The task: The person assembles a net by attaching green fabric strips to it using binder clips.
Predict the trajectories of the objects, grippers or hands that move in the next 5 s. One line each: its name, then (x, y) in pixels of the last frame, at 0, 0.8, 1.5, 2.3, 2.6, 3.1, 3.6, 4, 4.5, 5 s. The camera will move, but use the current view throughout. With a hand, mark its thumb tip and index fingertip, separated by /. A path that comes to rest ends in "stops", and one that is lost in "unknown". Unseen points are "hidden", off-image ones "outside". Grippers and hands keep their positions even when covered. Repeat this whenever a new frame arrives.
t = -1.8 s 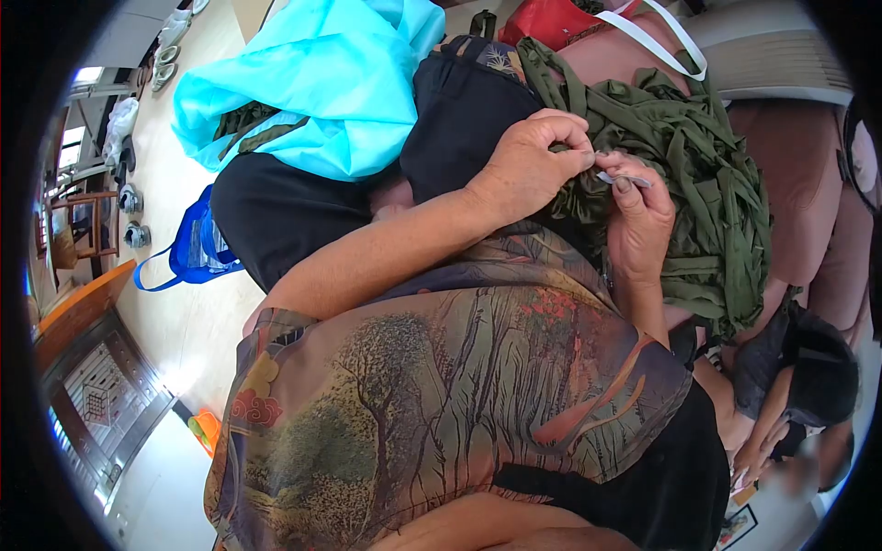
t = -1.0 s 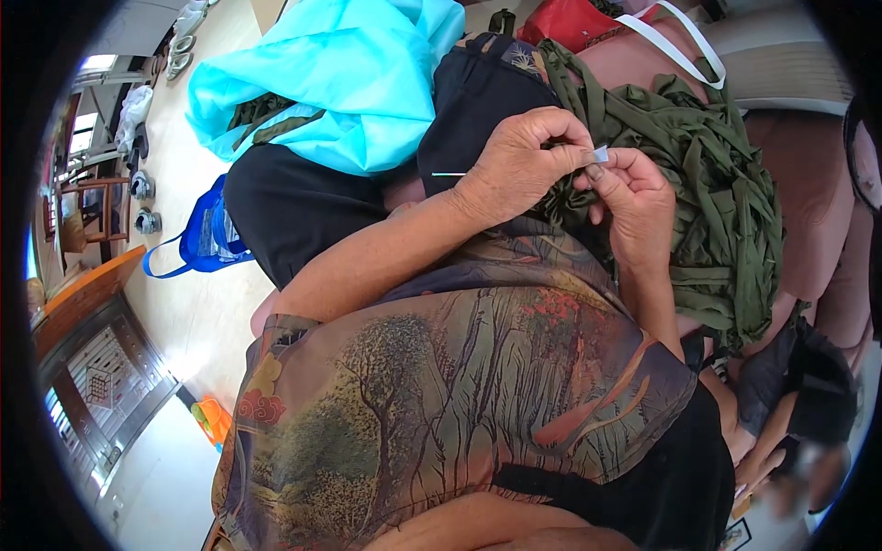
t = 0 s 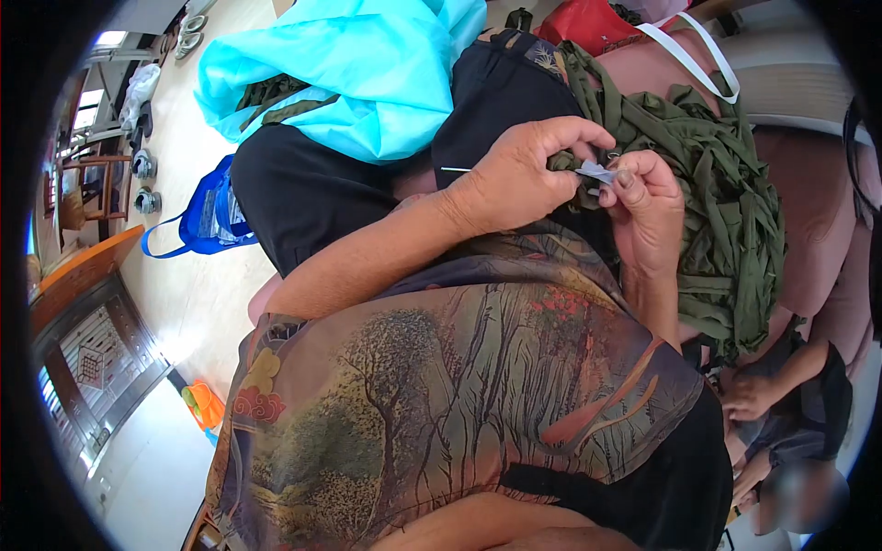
green fabric scrunchie with white elastic: (579, 186) (576, 207) (584, 218) (557, 212) (561, 208) (557, 207) (566, 182) (554, 207) (529, 207) (527, 173)
left hand: (589, 179)/(603, 155) (590, 160)/(592, 148) (586, 183)/(584, 177) (568, 182)/(558, 175) (567, 174)/(560, 168) (572, 168)/(564, 176) (532, 108)/(535, 125) (552, 117)/(546, 130) (554, 136)/(544, 146) (459, 62)/(466, 81)
right hand: (623, 168)/(619, 169) (605, 160)/(606, 158) (605, 159)/(605, 157) (588, 190)/(587, 179) (586, 197)/(585, 188) (583, 169)/(587, 159) (620, 182)/(617, 177) (551, 161)/(557, 161) (612, 172)/(598, 169) (614, 168)/(605, 174)

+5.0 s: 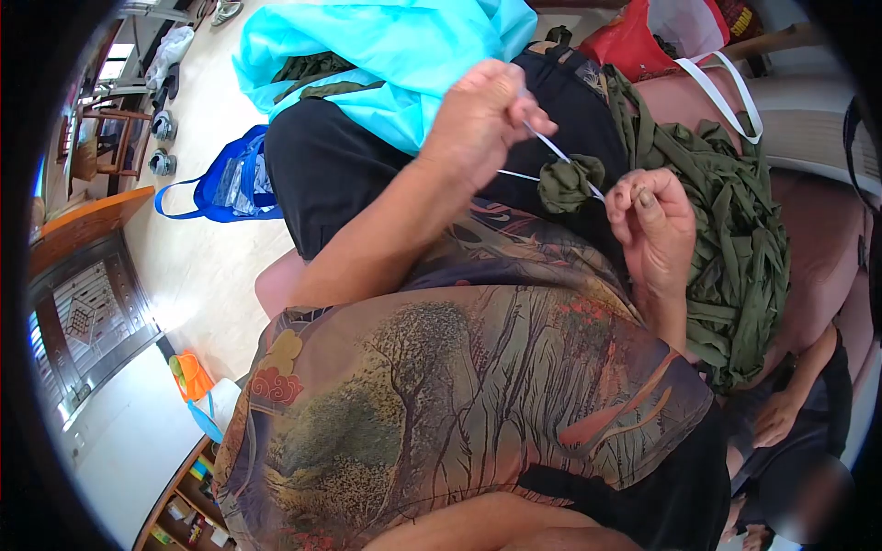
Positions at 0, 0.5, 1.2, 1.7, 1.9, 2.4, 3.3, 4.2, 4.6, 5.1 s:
green fabric scrunchie with white elastic: (569, 183) (569, 202) (542, 185) hidden hidden hidden hidden hidden hidden hidden
left hand: (519, 69)/(523, 87) (609, 172)/(608, 141) (552, 210)/(563, 188) outside (348, 44)/(354, 46) (316, 104)/(321, 106) (352, 92)/(350, 89) (354, 92)/(352, 90) (357, 93)/(353, 92) (433, 142)/(432, 135)
right hand: (650, 189)/(639, 194) (625, 161)/(619, 169) (590, 188)/(592, 193) (656, 300)/(659, 310) (623, 401)/(622, 406) (630, 439)/(628, 445) (663, 478)/(663, 483) (673, 477)/(673, 482) (667, 448)/(668, 453) (686, 230)/(688, 223)

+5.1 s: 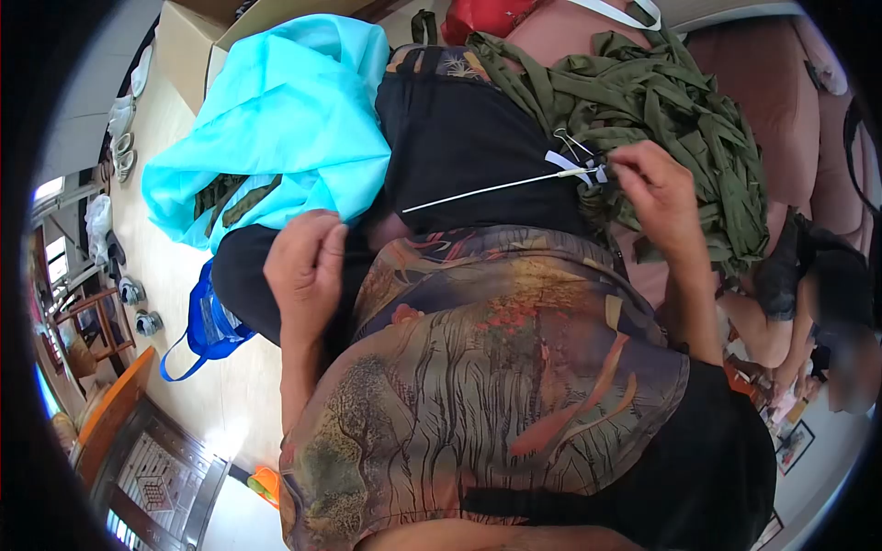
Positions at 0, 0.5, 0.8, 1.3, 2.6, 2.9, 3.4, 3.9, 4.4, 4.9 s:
green fabric scrunchie with white elastic: (598, 201) (598, 201) (598, 201) (598, 201) (597, 204) (594, 191) (596, 199) (595, 197) (596, 196) (629, 205)
thin metal threading rod: (496, 189) (496, 189) (496, 189) (496, 189) hidden hidden hidden hidden hidden (475, 188)
left hand: (337, 228)/(332, 224) (352, 190)/(349, 190) (348, 191)/(345, 192) (344, 191)/(341, 192) (496, 171)/(498, 165) (389, 201)/(377, 184) (342, 222)/(334, 205) (371, 207)/(367, 198) (370, 182)/(360, 159) (486, 201)/(501, 181)
right hand: (620, 169)/(620, 161) (744, 361)/(745, 364) (665, 371)/(650, 377) (691, 342)/(680, 337) (607, 193)/(627, 174) (606, 177)/(613, 162) (609, 181)/(609, 171) (612, 178)/(608, 172) (616, 177)/(615, 172) (608, 204)/(619, 171)

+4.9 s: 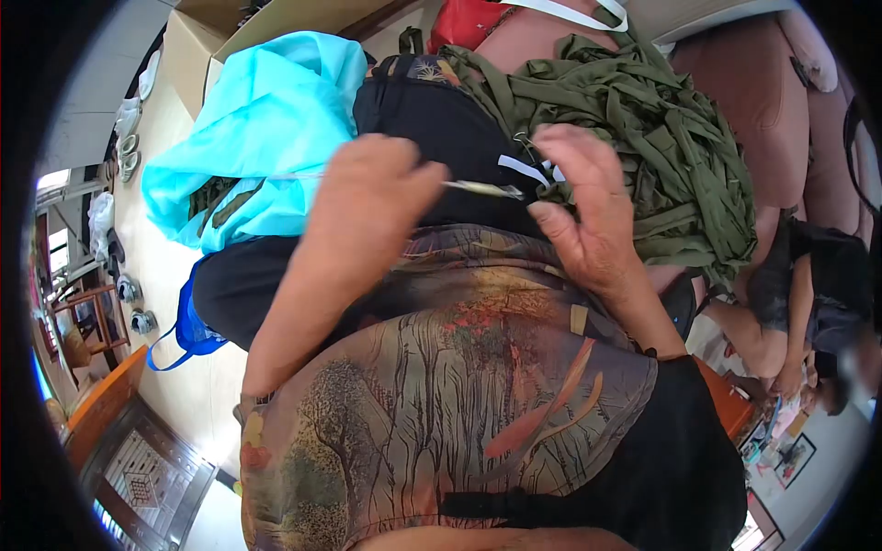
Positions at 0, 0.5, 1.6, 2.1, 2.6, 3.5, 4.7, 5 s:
green fabric scrunchie with white elastic: (557, 190) (557, 190) (529, 200) (420, 238) (415, 187) (397, 215) (394, 249) (398, 239)
black binder clip: (539, 157) (539, 157) (560, 140) (449, 154) (481, 128) (473, 150) hidden hidden
thin metal threading rod: (400, 180) (638, 206) (573, 242) hidden hidden hidden hidden hidden
left hand: (417, 195)/(431, 175) (524, 155)/(517, 131) (519, 141)/(526, 144) (424, 185)/(430, 184) (345, 188)/(346, 185) (362, 175)/(369, 182) (431, 206)/(421, 181) (428, 252)/(427, 220)
right hand: (536, 192)/(541, 156) (627, 254)/(631, 255) (577, 158)/(568, 140) (442, 143)/(444, 159) (511, 112)/(491, 104) (505, 125)/(492, 136) (449, 208)/(434, 192) (454, 220)/(449, 214)

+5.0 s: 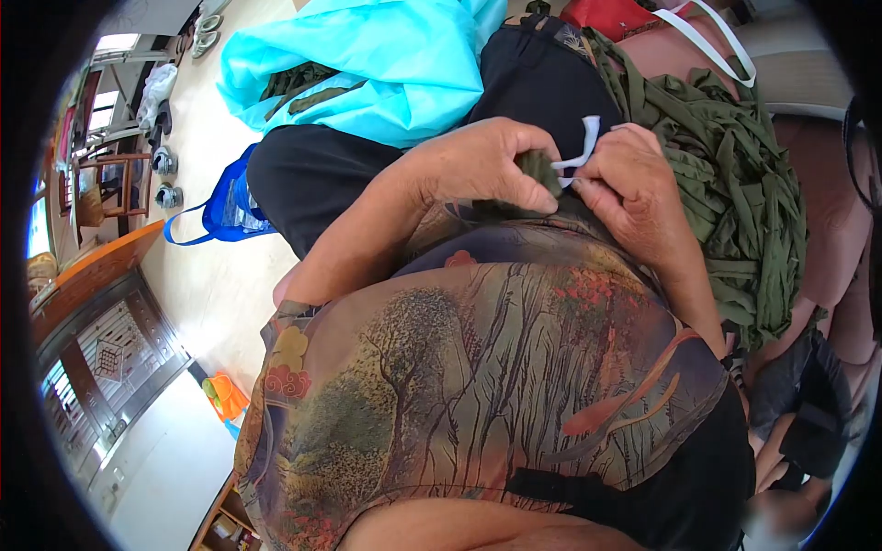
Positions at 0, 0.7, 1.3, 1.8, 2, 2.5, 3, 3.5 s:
green fabric scrunchie with white elastic: (531, 179) (527, 176) (526, 161) (568, 175) (584, 181) (611, 211) (631, 234) (630, 228)
left hand: (549, 204)/(554, 175) (534, 181)/(544, 165) (515, 169)/(535, 136) (587, 201)/(624, 144) (578, 192)/(594, 165) (639, 247)/(629, 236) (624, 249)/(612, 243) (623, 231)/(620, 222)
right hand: (588, 184)/(588, 176) (601, 186)/(598, 144) (591, 177)/(601, 187) (578, 180)/(583, 178) (598, 182)/(606, 183) (648, 236)/(656, 236) (690, 222)/(686, 215) (649, 236)/(645, 237)

